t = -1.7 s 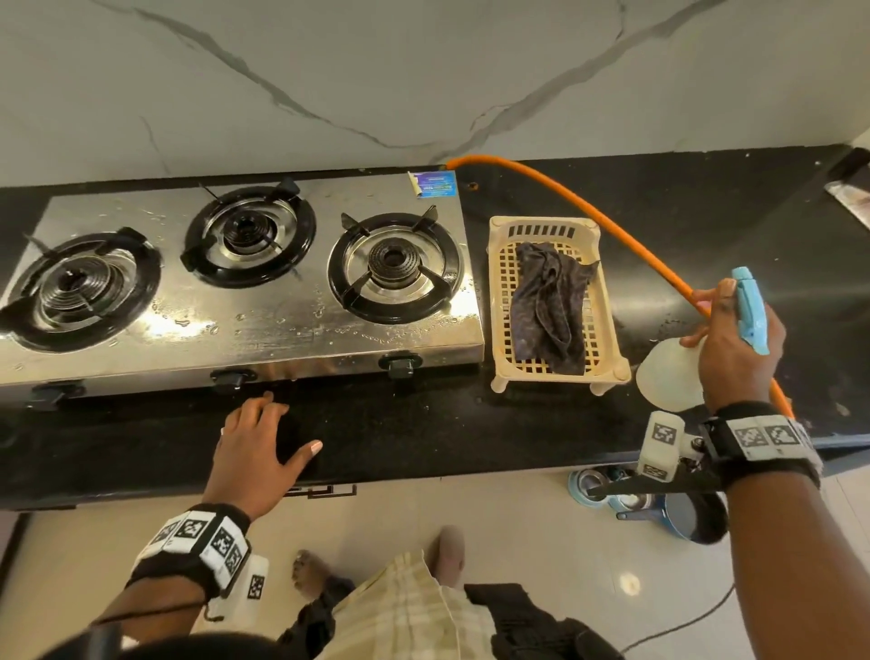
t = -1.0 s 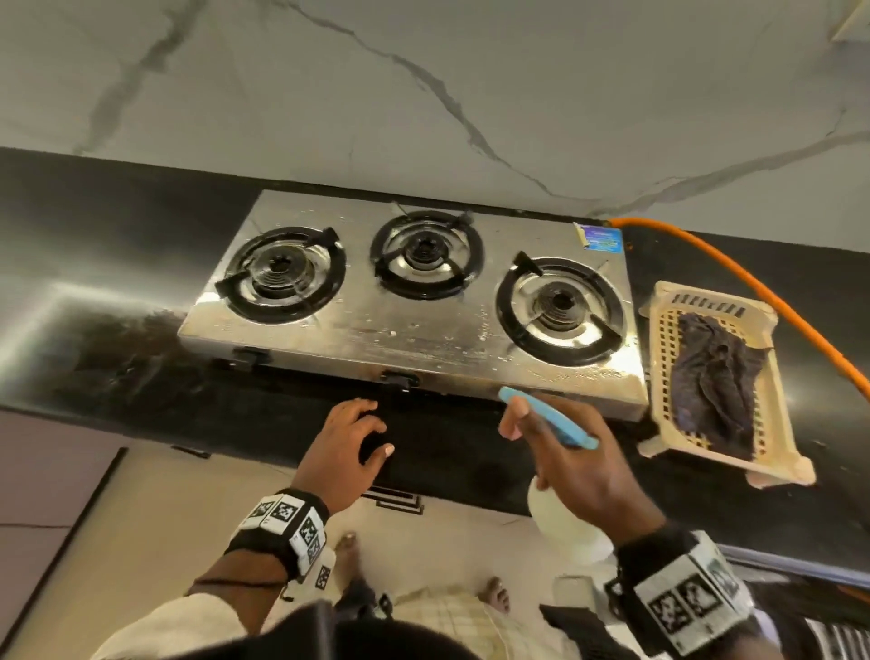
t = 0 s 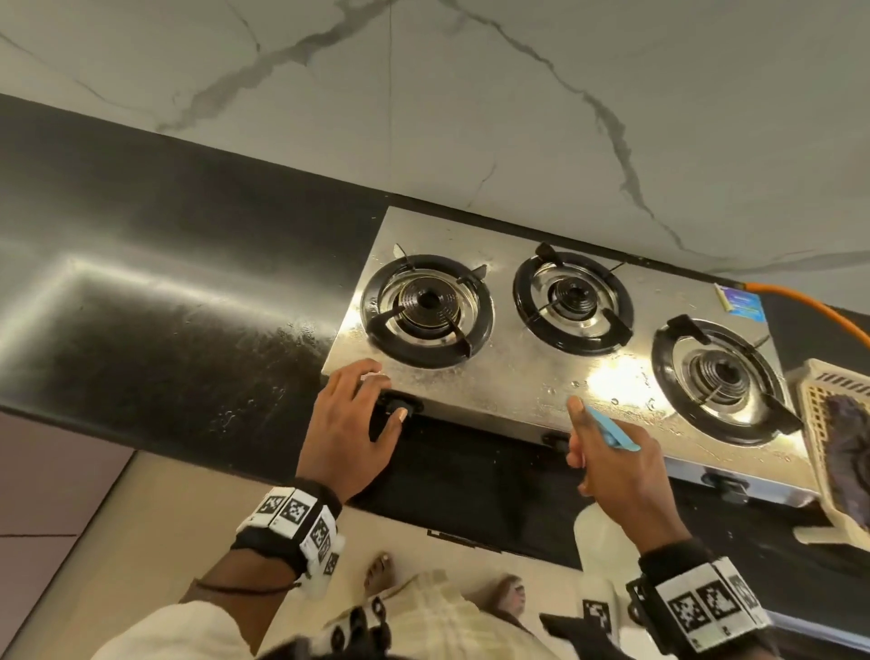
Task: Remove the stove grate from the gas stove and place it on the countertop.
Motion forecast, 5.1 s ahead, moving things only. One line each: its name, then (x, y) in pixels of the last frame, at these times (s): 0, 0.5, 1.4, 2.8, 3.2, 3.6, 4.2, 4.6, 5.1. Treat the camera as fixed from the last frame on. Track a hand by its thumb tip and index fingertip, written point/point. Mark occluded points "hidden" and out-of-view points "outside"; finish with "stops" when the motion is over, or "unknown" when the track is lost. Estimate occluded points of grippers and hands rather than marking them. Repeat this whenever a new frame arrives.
white spray bottle with blue and pink trigger: (605, 514) (602, 483) (547, 470) (557, 488) stops
round black stove grate: (427, 309) (427, 309) (428, 308) (428, 277) (401, 276) (285, 279) (237, 323) stops
left hand: (400, 416)/(390, 386) (428, 374)/(421, 345) (389, 318)/(390, 307) (378, 286)/(382, 271) (349, 291)/(353, 275) (235, 301)/(234, 288) (189, 345)/(192, 336) (215, 333)/(200, 314) (364, 288)/(361, 274)
right hand: (580, 406)/(572, 442) (585, 369)/(574, 407) (552, 400)/(527, 412) (634, 432)/(637, 394) (575, 326)/(575, 305) (456, 252)/(454, 234) (355, 277)/(354, 264) (484, 258)/(499, 264) (602, 325)/(613, 324)

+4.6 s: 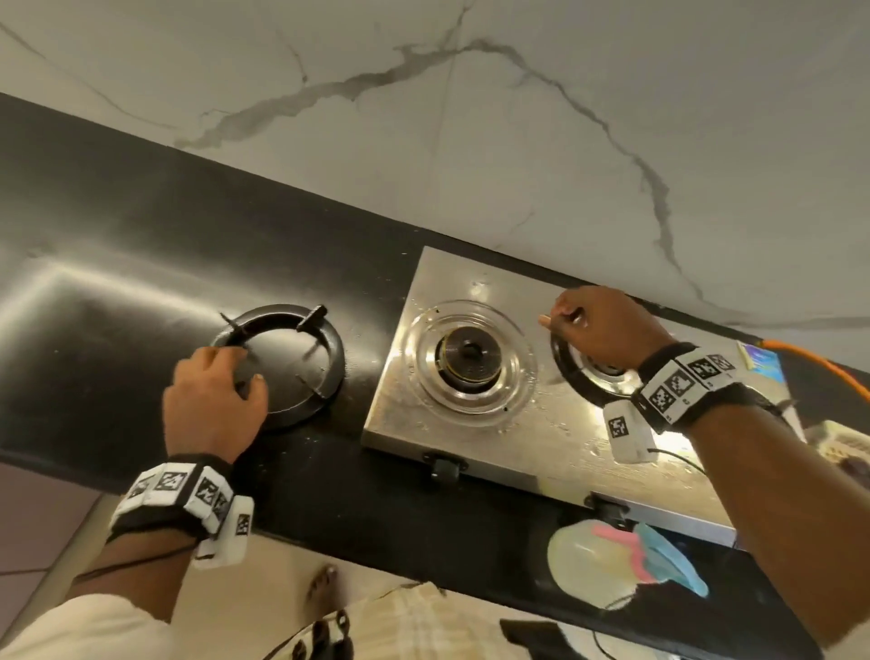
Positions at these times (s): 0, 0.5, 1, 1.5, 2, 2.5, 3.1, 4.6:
small round black stove grate: (605, 357) (610, 354) (612, 354) (607, 313) (492, 296) (332, 317) (296, 344) (323, 325)
left hand: (258, 382)/(242, 361) (423, 346)/(420, 331) (534, 364)/(528, 359) (588, 342)/(574, 323) (470, 319)/(466, 325) (310, 332)/(310, 338) (269, 370)/(270, 368) (633, 411)/(634, 402)
right hand: (543, 318)/(553, 323) (645, 385)/(655, 384) (653, 371)/(651, 378) (654, 336)/(650, 340) (535, 330)/(537, 332) (463, 333)/(460, 321) (471, 338)/(468, 331) (792, 487)/(808, 473)

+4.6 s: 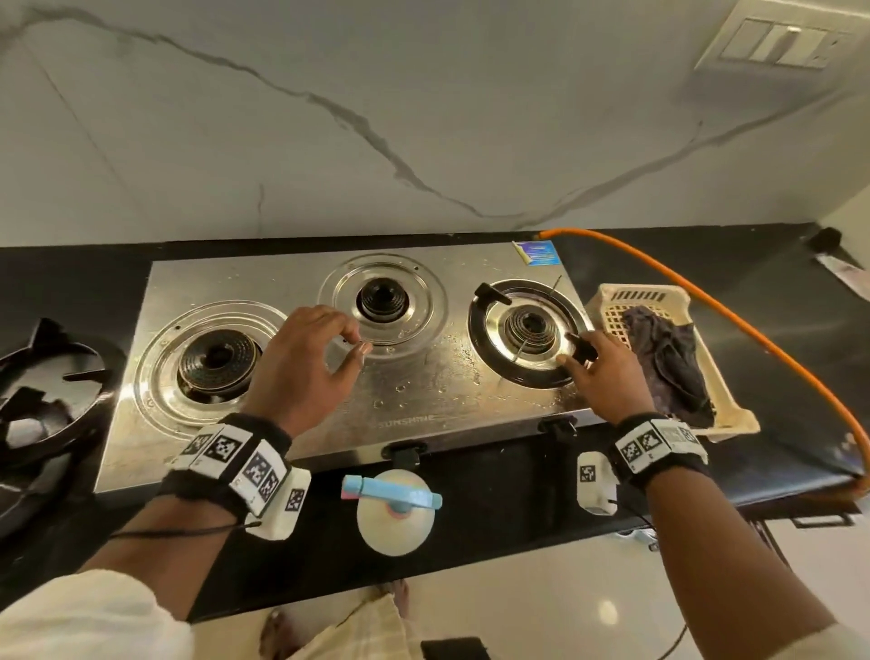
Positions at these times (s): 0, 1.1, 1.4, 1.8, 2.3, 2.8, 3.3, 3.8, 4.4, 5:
round black stove grate: (530, 332) (511, 327) (511, 331) (500, 293) (325, 331) (162, 392) outside outside outside outside
left hand: (360, 355)/(353, 347) (376, 362)/(371, 354) (372, 355)/(368, 351) (368, 340)/(361, 323) (269, 328)/(243, 290) (49, 400)/(44, 416) outside outside (88, 459)/(82, 406) (259, 461)/(254, 426)
right hand: (562, 359)/(576, 340) (532, 334)/(543, 345) (532, 337)/(538, 354) (532, 294)/(546, 315) (344, 317)/(366, 322) (140, 372)/(172, 358) (138, 360)/(129, 333) (144, 364)/(146, 345) (381, 326)/(375, 326) (393, 563)/(387, 453)

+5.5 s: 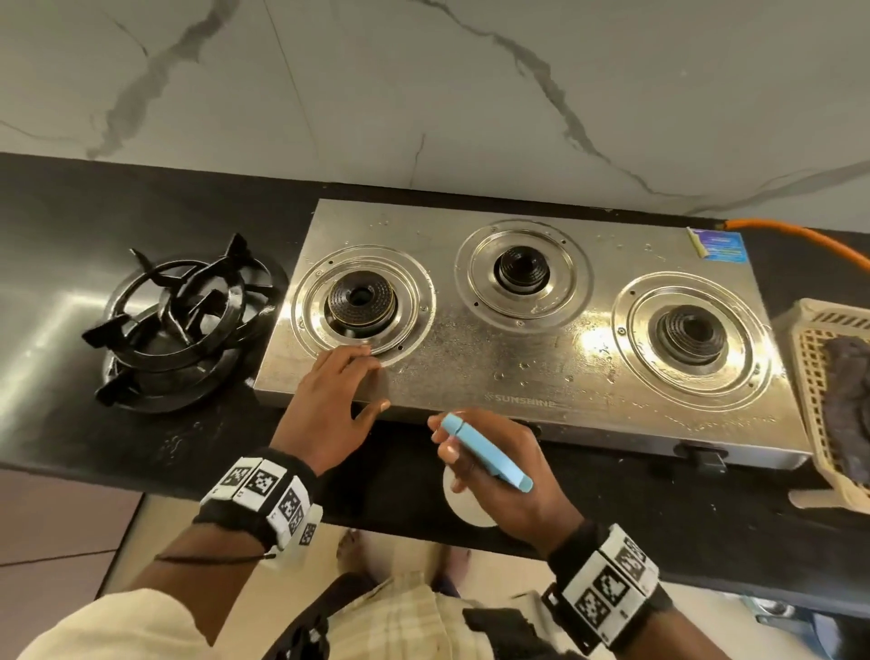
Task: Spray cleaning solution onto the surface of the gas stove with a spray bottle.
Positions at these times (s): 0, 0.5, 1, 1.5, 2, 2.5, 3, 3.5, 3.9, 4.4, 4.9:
white spray bottle with blue and pink trigger: (476, 479) (523, 441) (542, 346) (450, 282) (544, 264) (575, 370) (439, 426) (546, 507) (560, 552) (583, 577) (684, 579)
left hand: (381, 410)/(378, 364) (383, 406)/(377, 354) (384, 403)/(378, 355) (391, 402)/(377, 356) (390, 401)/(379, 356) (391, 402)/(377, 355) (317, 404)/(292, 379) (397, 410)/(389, 358) (438, 417)/(438, 362) (463, 426)/(465, 372) (587, 436)/(577, 380)
right hand: (445, 438)/(439, 435) (484, 328)/(481, 365) (481, 239)/(488, 278) (341, 203)/(377, 232) (474, 159)/(492, 208) (494, 270)/(509, 304) (344, 326)/(368, 364) (494, 396)/(502, 434) (539, 427)/(538, 470) (587, 457)/(577, 497) (689, 465)/(668, 499)

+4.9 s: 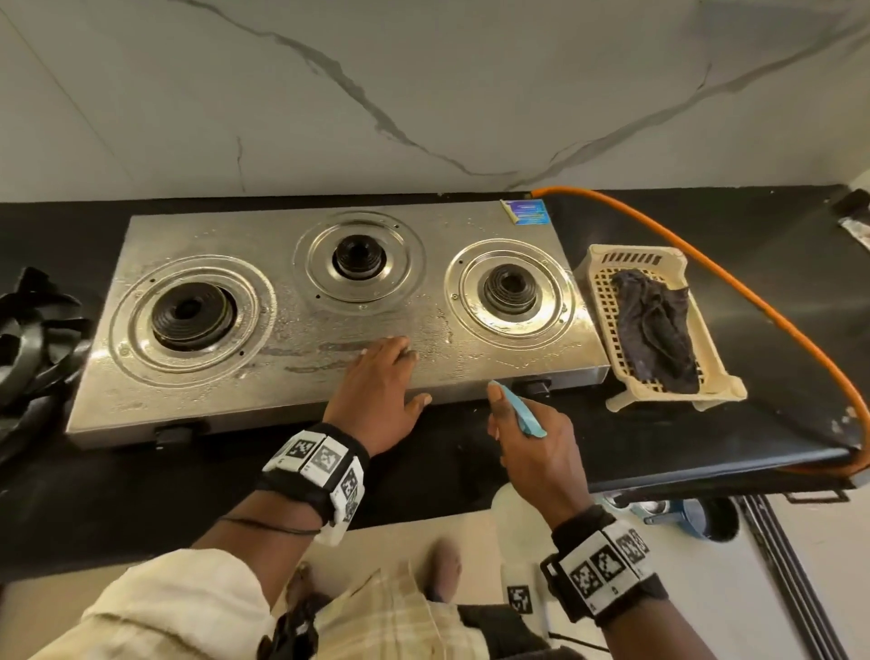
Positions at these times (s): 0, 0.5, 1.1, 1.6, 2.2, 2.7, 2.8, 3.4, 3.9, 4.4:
white spray bottle with blue and pink trigger: (522, 493) (631, 476) (610, 426) (655, 343) (590, 281) (548, 305) (549, 317) (528, 400) (402, 343) (400, 269)
left hand: (430, 394)/(416, 346) (464, 388)/(443, 349) (473, 385)/(445, 342) (476, 383)/(447, 340) (478, 378)/(449, 333) (478, 377)/(446, 351) (477, 378)/(446, 351) (436, 382)/(419, 333) (339, 397)/(301, 346) (335, 395)/(301, 350)
right hand: (497, 393)/(495, 428) (623, 377)/(611, 404) (579, 325)/(571, 371) (654, 243)/(634, 275) (558, 182)/(552, 226) (504, 206)/(506, 246) (506, 217)/(507, 257) (475, 296)/(475, 337) (341, 242)/(350, 288) (375, 180)/(374, 224)

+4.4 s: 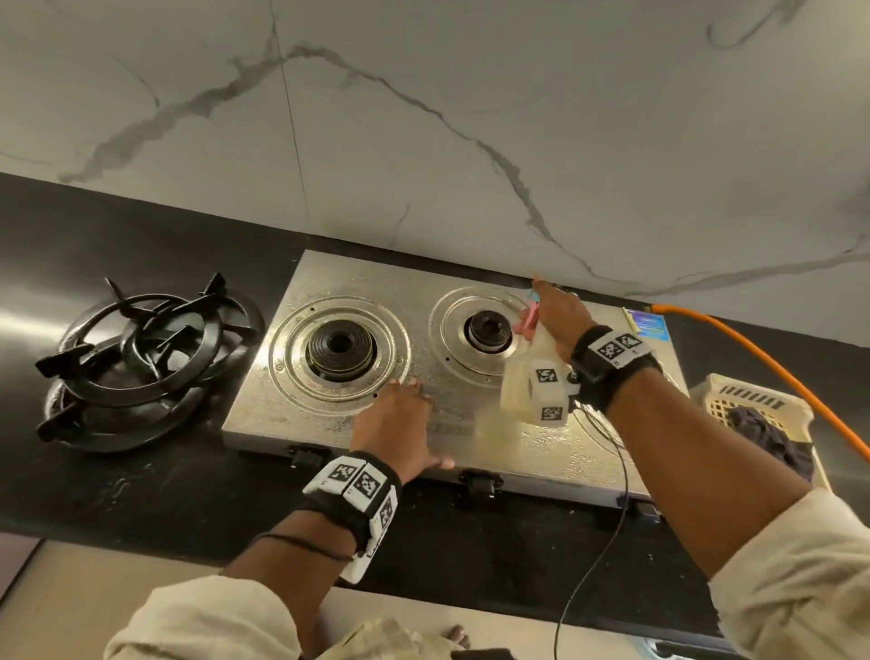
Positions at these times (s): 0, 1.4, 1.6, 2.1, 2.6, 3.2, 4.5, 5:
white spray bottle with blue and pink trigger: (536, 357) (428, 345) (465, 360) (472, 428) (415, 522) (487, 578) outside outside
left hand: (457, 462)/(429, 407) (393, 449)/(392, 408) (393, 446)/(395, 403) (395, 445)/(396, 400) (313, 450)/(329, 416) (368, 460)/(374, 430) (576, 512)/(570, 467) (645, 521)/(639, 475)
right hand: (535, 274)/(522, 311) (401, 256)/(407, 296) (451, 269)/(446, 318) (450, 328)/(446, 362) (370, 413)/(376, 452) (474, 452)/(464, 490) (727, 539)/(699, 565) (799, 569)/(762, 576)

